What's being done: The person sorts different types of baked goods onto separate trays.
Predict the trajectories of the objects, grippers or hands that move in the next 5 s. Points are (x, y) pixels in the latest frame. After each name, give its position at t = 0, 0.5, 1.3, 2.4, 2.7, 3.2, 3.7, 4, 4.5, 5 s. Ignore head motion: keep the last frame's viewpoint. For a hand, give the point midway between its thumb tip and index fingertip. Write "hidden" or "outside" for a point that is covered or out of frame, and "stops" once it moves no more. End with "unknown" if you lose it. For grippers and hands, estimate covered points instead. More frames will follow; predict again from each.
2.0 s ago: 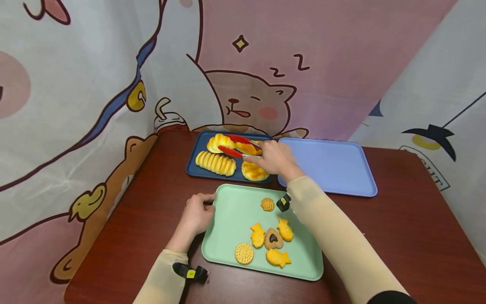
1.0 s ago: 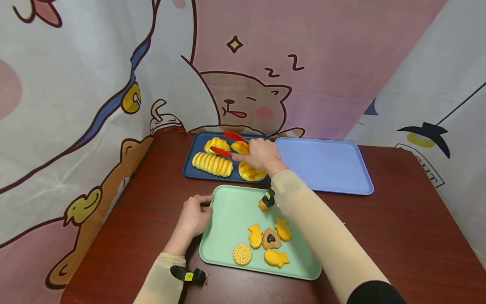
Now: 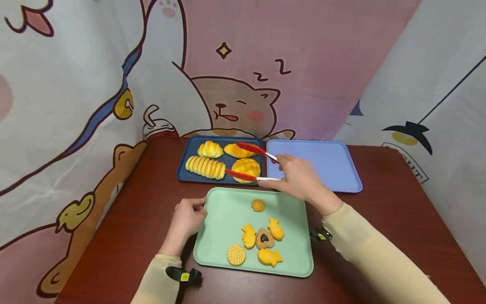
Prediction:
red-tipped metal tongs: (260, 166) (289, 189) (288, 209) (289, 206) (295, 197) (303, 184) (302, 181) (302, 181) (304, 180) (307, 190)
small swirl cookie: (258, 205) (258, 205) (258, 205) (261, 200) (267, 190) (277, 177) stops
right hand: (273, 176) (303, 200) (299, 215) (301, 212) (308, 206) (318, 196) (315, 192) (315, 191) (316, 189) (321, 202)

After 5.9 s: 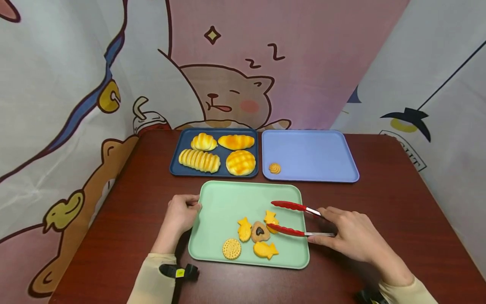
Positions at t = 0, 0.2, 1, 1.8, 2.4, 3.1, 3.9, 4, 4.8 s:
red-tipped metal tongs: (305, 221) (305, 222) (306, 227) (311, 213) (325, 189) (330, 176) (328, 174) (328, 174) (316, 193)
yellow fish-shaped cookie: (272, 221) (272, 221) (273, 223) (278, 207) (294, 180) (302, 168) stops
right hand: (319, 225) (319, 227) (318, 232) (327, 218) (341, 194) (343, 182) (339, 178) (339, 179) (328, 198)

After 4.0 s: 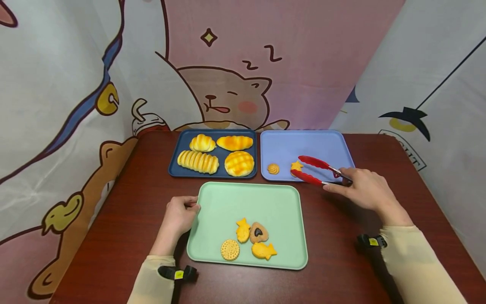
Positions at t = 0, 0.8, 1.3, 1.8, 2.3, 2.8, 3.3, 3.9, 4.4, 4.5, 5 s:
red-tipped metal tongs: (326, 174) (314, 194) (304, 215) (296, 228) (293, 232) (294, 230) (302, 215) (319, 196) (333, 185) (336, 184) (343, 179)
brown heart-shaped cookie: (258, 232) (258, 232) (258, 232) (258, 232) (258, 232) (260, 231) (266, 214) (283, 191) (298, 177) (301, 175) (309, 171)
right hand: (337, 180) (326, 199) (318, 219) (308, 234) (306, 237) (307, 235) (316, 222) (334, 201) (349, 190) (351, 188) (357, 183)

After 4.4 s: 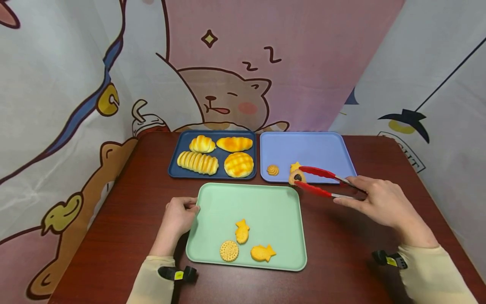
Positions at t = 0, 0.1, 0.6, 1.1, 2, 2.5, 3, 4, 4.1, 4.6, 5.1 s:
red-tipped metal tongs: (333, 186) (335, 185) (342, 180) (344, 180) (347, 180) (326, 197) (305, 226) (299, 249) (299, 250) (299, 248) (301, 227)
brown heart-shaped cookie: (297, 178) (300, 176) (308, 172) (312, 171) (317, 173) stops
yellow fish-shaped cookie: (263, 253) (263, 253) (263, 253) (263, 253) (263, 253) (263, 253) (263, 253) (263, 253) (263, 253) (262, 250) (268, 226)
right hand: (348, 191) (350, 190) (356, 184) (359, 183) (362, 186) (340, 202) (319, 230) (311, 254) (312, 254) (312, 252) (313, 232)

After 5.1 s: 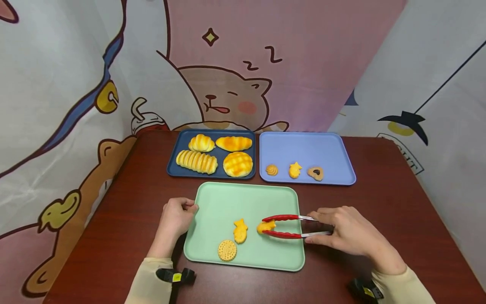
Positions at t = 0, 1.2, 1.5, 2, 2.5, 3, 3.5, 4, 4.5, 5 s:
red-tipped metal tongs: (300, 227) (308, 178) (306, 169) (299, 158) (300, 158) (302, 160) (297, 171) (283, 197) (275, 220) (272, 230)
yellow fish-shaped cookie: (267, 226) (279, 173) (278, 164) (276, 155) stops
right hand: (312, 232) (324, 181) (319, 171) (313, 161) (313, 161) (314, 163) (309, 176) (296, 203) (288, 225) (284, 234)

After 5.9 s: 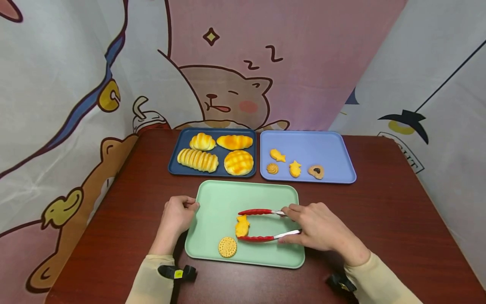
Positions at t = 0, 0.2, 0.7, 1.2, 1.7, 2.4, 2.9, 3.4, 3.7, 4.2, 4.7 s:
red-tipped metal tongs: (273, 225) (276, 220) (285, 205) (299, 185) (311, 168) (316, 161) (318, 160) (317, 159) (317, 158) (301, 173) (272, 210)
yellow fish-shaped cookie: (242, 226) (244, 221) (252, 201) (267, 179) (283, 159) (293, 151) (297, 150) stops
right hand: (286, 229) (289, 225) (299, 210) (312, 188) (325, 174) (329, 165) (330, 164) (329, 163) (329, 163) (314, 179) (286, 216)

